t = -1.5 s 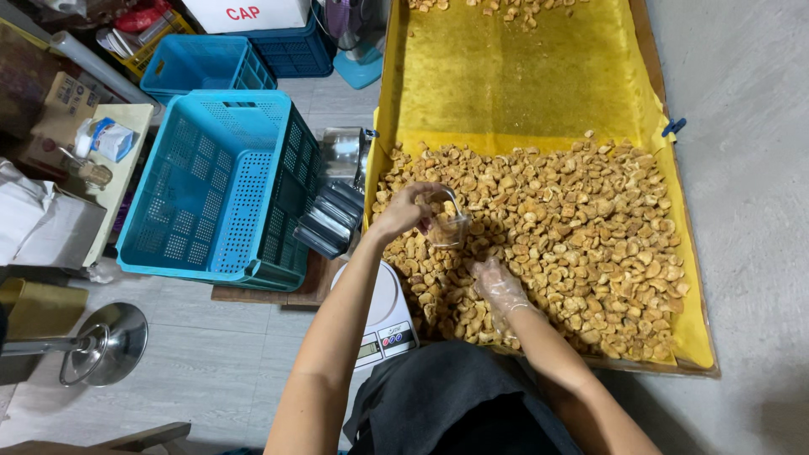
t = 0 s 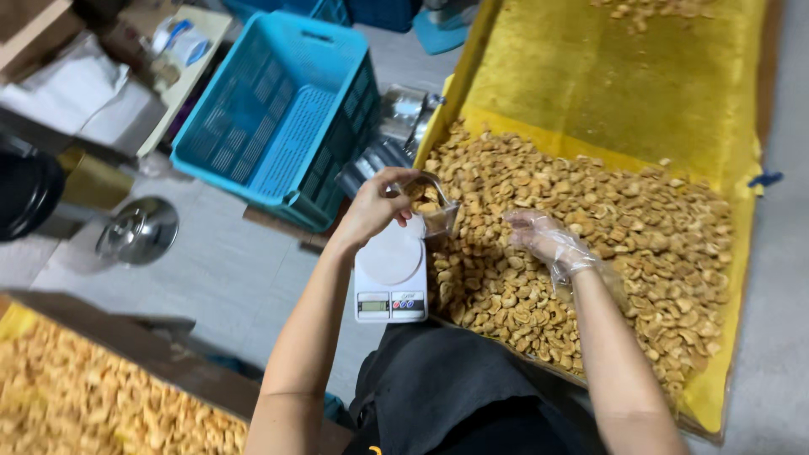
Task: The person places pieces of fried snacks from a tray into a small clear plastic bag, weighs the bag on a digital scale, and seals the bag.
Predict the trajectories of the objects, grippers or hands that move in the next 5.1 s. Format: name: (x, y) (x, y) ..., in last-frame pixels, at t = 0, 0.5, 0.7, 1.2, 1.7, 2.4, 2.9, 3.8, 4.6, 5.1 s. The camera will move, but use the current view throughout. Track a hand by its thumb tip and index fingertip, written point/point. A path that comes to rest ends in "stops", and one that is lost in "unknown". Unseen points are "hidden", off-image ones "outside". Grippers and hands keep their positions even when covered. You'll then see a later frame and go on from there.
clear plastic snack bag: (429, 209) (390, 227) (386, 226) (377, 226) (375, 224) (377, 228) (377, 228) (377, 228) (425, 162) (529, 116)
left hand: (406, 202)/(419, 176) (372, 231)/(369, 202) (375, 225)/(369, 198) (358, 228)/(351, 200) (351, 222)/(347, 195) (345, 213)/(342, 187) (347, 209)/(345, 185) (352, 210)/(348, 182) (402, 133)/(396, 139) (533, 62)/(520, 59)
right hand: (508, 239)/(501, 219) (476, 245)/(467, 226) (476, 244)/(467, 228) (468, 241)/(463, 221) (466, 239)/(460, 231) (471, 249)/(467, 235) (479, 231)/(478, 235) (367, 210)/(355, 193) (461, 225)/(449, 218) (549, 177)/(527, 166)

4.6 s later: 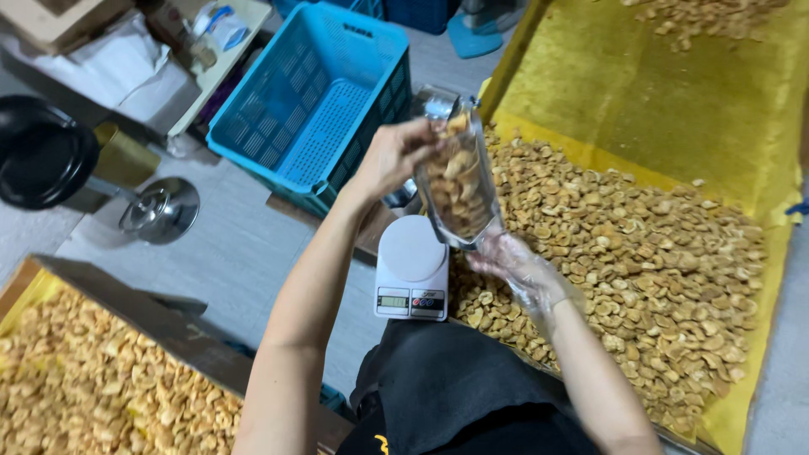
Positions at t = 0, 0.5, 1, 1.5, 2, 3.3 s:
clear plastic snack bag: (456, 177) (569, 143) (576, 147) (574, 139) (568, 145) (490, 286)
left hand: (438, 146)/(431, 151) (582, 91)/(567, 86) (589, 114)/(568, 101) (604, 90)/(575, 74) (598, 131)/(571, 80) (486, 229)/(482, 222)
right hand: (485, 243)/(473, 234) (581, 206)/(559, 191) (577, 205)/(559, 188) (572, 203)/(554, 182) (563, 210)/(545, 189) (512, 233)/(503, 227)

